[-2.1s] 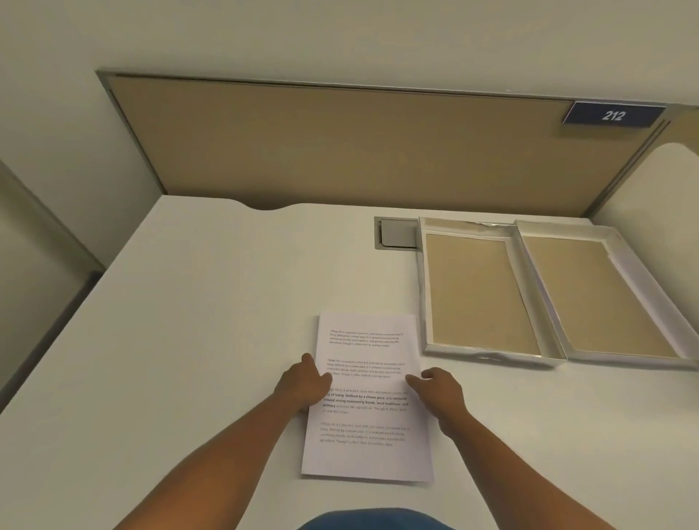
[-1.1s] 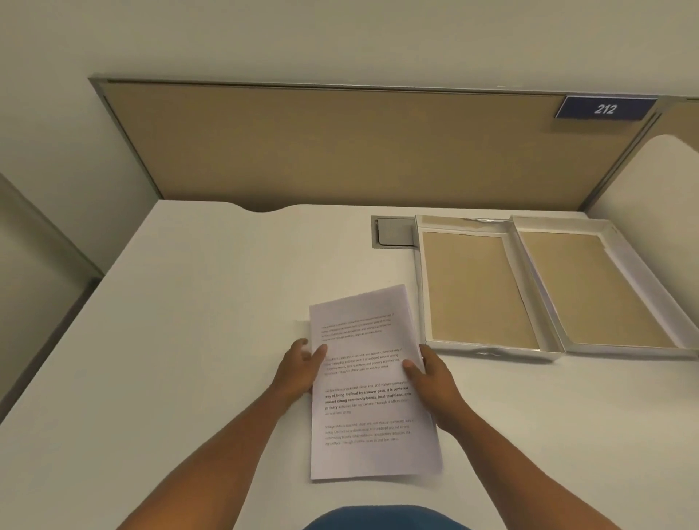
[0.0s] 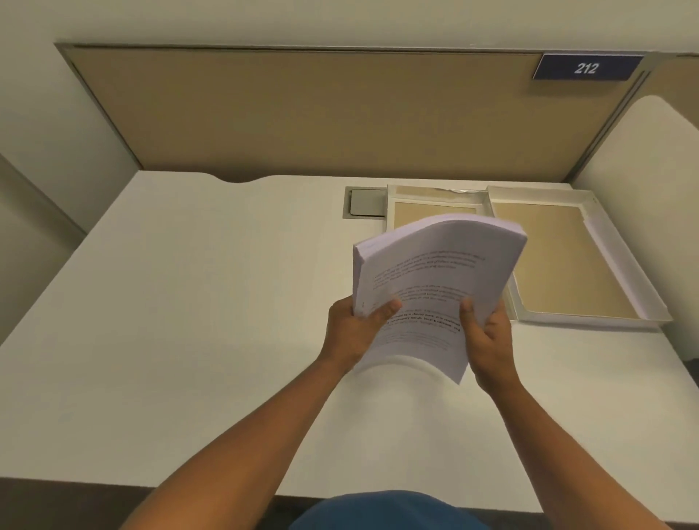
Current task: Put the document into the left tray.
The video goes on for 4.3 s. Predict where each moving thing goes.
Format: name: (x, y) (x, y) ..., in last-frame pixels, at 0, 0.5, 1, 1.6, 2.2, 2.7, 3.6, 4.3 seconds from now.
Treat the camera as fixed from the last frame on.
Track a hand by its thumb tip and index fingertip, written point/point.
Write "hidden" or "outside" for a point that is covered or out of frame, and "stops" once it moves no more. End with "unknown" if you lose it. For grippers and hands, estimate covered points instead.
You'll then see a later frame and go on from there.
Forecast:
stack of printed white paper: (429, 297) (419, 318) (428, 315) (447, 250) (445, 243) (441, 248) stops
left hand: (397, 299)/(392, 293) (390, 331)/(384, 319) (391, 341)/(392, 335) (423, 276)/(417, 270) (427, 261)/(416, 262) (425, 257)/(401, 260) (413, 310)/(390, 276) (408, 306)/(392, 288)
right hand: (463, 295)/(464, 280) (456, 325)/(451, 311) (455, 340)/(454, 325) (478, 262)/(477, 257) (471, 247)/(473, 253) (467, 252)/(483, 255) (470, 306)/(489, 289) (475, 310)/(490, 301)

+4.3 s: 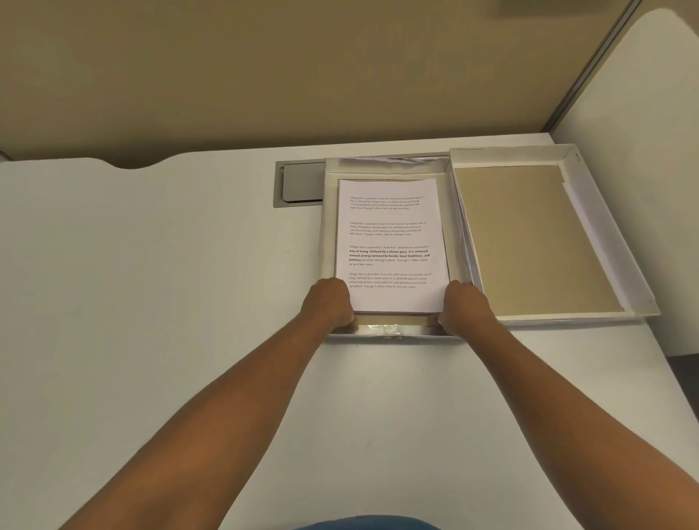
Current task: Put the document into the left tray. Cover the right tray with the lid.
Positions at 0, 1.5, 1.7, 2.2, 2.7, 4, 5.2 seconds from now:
white box lid with floral patches: (546, 234) (546, 234) (546, 234) (546, 234) (546, 234) (520, 149) (391, 228)
left hand: (354, 324)/(335, 299) (346, 196)/(342, 191) (344, 195)/(341, 185) (341, 198)/(340, 187) (347, 199)/(340, 185) (377, 211)/(366, 197) (314, 250)/(307, 270)
right hand: (434, 320)/(452, 306) (432, 190)/(435, 182) (431, 191)/(434, 183) (426, 193)/(430, 183) (425, 192)/(432, 185) (568, 158)/(564, 173) (469, 240)/(473, 250)

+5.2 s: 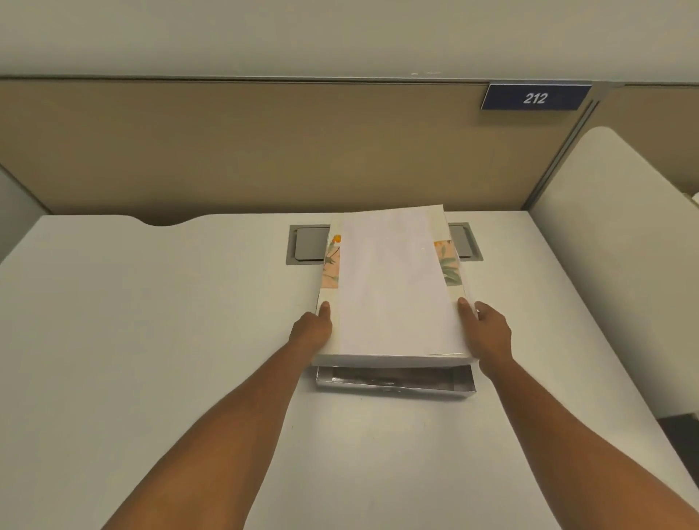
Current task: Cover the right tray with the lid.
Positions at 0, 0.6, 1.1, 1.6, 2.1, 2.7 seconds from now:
white box lid with floral patches: (393, 286) (395, 305) (397, 314) (398, 317) (398, 315) (397, 320)
left hand: (324, 303)/(315, 323) (326, 322)/(321, 344) (338, 344)/(336, 372) (338, 379)/(328, 393) (345, 378)/(338, 388) (343, 352)/(320, 335)
right hand: (464, 299)/(468, 308) (470, 333)/(461, 344) (452, 358)/(466, 361) (458, 372)/(463, 380) (463, 370)/(470, 372) (454, 345)/(474, 326)

